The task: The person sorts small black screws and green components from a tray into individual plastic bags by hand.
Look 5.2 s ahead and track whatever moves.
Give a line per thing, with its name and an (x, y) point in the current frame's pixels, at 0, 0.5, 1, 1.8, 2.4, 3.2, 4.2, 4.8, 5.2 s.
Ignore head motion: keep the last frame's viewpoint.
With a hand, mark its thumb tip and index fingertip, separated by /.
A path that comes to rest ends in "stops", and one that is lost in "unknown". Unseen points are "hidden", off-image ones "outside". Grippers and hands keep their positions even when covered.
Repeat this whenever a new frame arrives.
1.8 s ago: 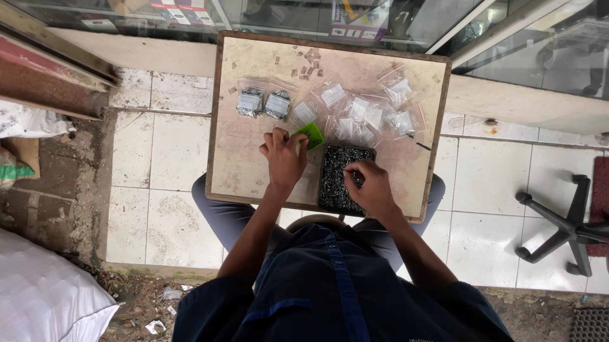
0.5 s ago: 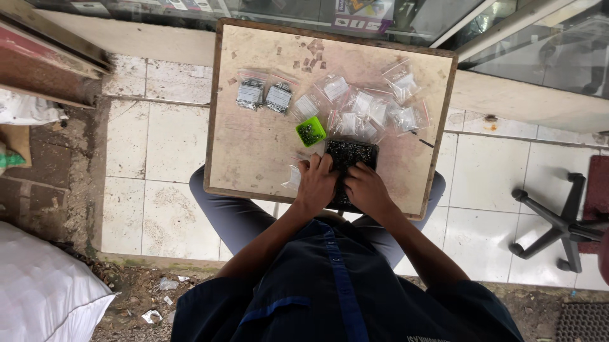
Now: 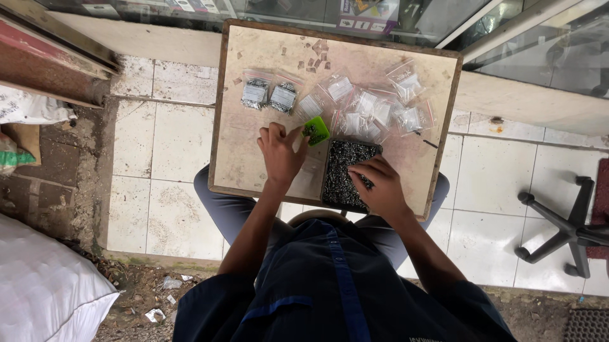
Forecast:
left hand: (305, 136)/(302, 132) (309, 162)/(309, 156) (339, 177)/(334, 179) (342, 184)/(345, 179) (336, 180)/(330, 185) (315, 134)/(308, 135) (335, 188)/(332, 184) (334, 181)/(331, 187) (336, 177)/(333, 180)
right hand: (350, 170)/(346, 167) (326, 157)/(324, 146) (348, 181)/(348, 181) (342, 178)/(340, 177) (337, 145)/(337, 135) (350, 171)/(351, 173) (346, 178)/(349, 172) (352, 188)/(352, 188) (356, 174)/(353, 174)

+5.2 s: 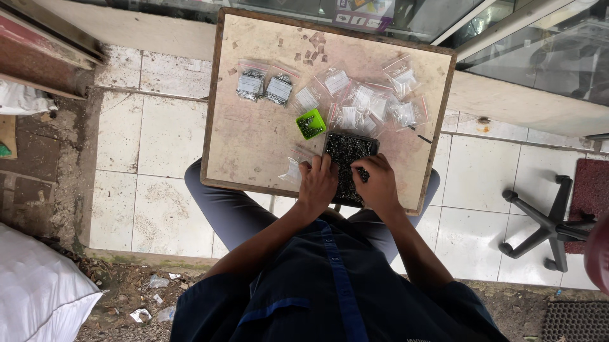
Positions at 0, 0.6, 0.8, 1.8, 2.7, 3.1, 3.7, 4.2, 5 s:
left hand: (333, 170)/(331, 173) (312, 125)/(306, 125) (313, 126)/(305, 121) (340, 173)/(336, 176) (335, 159)/(331, 161) (307, 130)/(303, 127) (339, 178)/(334, 178) (341, 177)/(335, 179) (311, 127)/(303, 125)
right hand: (353, 167)/(351, 167) (350, 148)/(345, 146) (348, 140)/(343, 136) (351, 177)/(351, 175) (359, 174)/(354, 172) (353, 159)/(353, 157) (348, 188)/(351, 182) (353, 180)/(350, 178) (346, 156)/(342, 153)

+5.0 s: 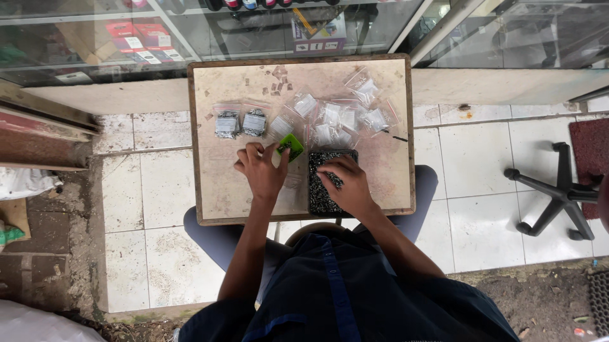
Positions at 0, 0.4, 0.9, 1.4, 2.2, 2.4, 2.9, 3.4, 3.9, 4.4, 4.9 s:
left hand: (286, 151)/(277, 150) (312, 192)/(307, 185) (324, 195)/(319, 193) (322, 198)/(319, 197) (321, 200)/(317, 195) (323, 197)/(317, 191) (331, 184)/(325, 184) (328, 189)/(329, 184) (328, 189)/(329, 185) (323, 189)/(327, 184) (308, 189)/(307, 184)
right hand: (321, 170)/(316, 168) (312, 168)/(307, 163) (334, 200)/(336, 198) (331, 200)/(335, 197) (331, 197)/(331, 195) (332, 195)/(333, 194) (333, 194)/(335, 192) (338, 195)/(336, 193) (339, 195)/(337, 193) (335, 195)/(334, 192) (331, 189)/(328, 186)

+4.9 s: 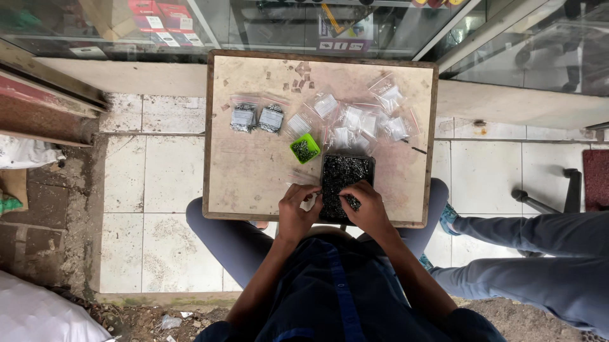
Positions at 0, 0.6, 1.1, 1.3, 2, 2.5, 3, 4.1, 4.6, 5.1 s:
small black screw: (319, 192) (309, 172) (310, 173) (307, 168) (302, 163) (339, 190) stops
left hand: (319, 195)/(319, 189) (309, 175)/(309, 168) (311, 174)/(312, 168) (305, 171)/(306, 164) (300, 166)/(301, 160) (336, 192)/(339, 187) (334, 197)/(339, 188) (331, 196)/(339, 189) (333, 194)/(339, 185) (335, 192)/(340, 183)

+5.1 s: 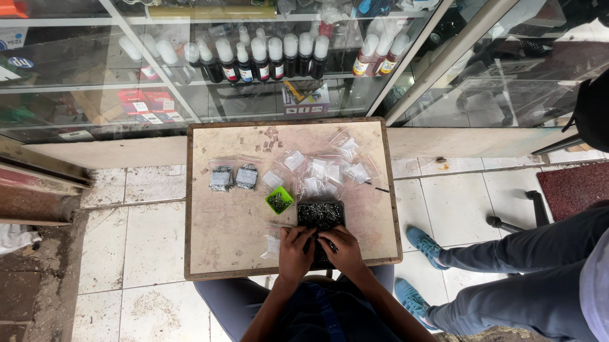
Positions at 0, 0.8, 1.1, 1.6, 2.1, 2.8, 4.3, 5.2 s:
left hand: (312, 236)/(316, 228) (313, 235)/(315, 231) (314, 235)/(315, 232) (312, 236)/(316, 234) (316, 238)/(316, 238) (314, 239)/(316, 236) (315, 240)/(317, 234) (317, 241)/(318, 240)

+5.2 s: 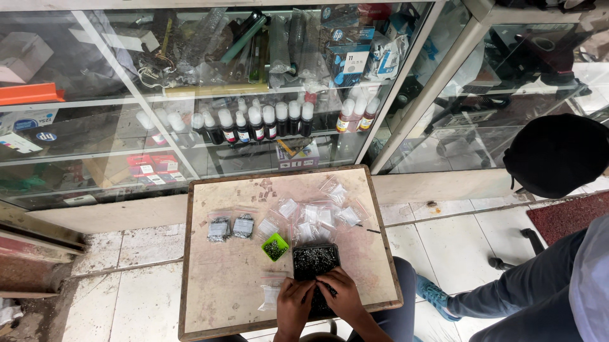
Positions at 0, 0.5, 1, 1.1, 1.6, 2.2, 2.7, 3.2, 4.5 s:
left hand: (314, 284)/(315, 282) (315, 288)/(315, 283) (309, 286)/(308, 278) (309, 284)/(309, 277) (310, 292)/(307, 283) (309, 289)/(305, 291) (313, 289)/(307, 291) (314, 289)/(309, 290) (313, 285)/(309, 285)
right hand: (317, 282)/(316, 278) (319, 281)/(315, 278) (319, 281)/(316, 278) (318, 282)/(314, 278) (318, 279)/(317, 275) (321, 294)/(319, 286) (323, 294)/(323, 290) (325, 307)/(327, 301) (325, 286)/(322, 285)

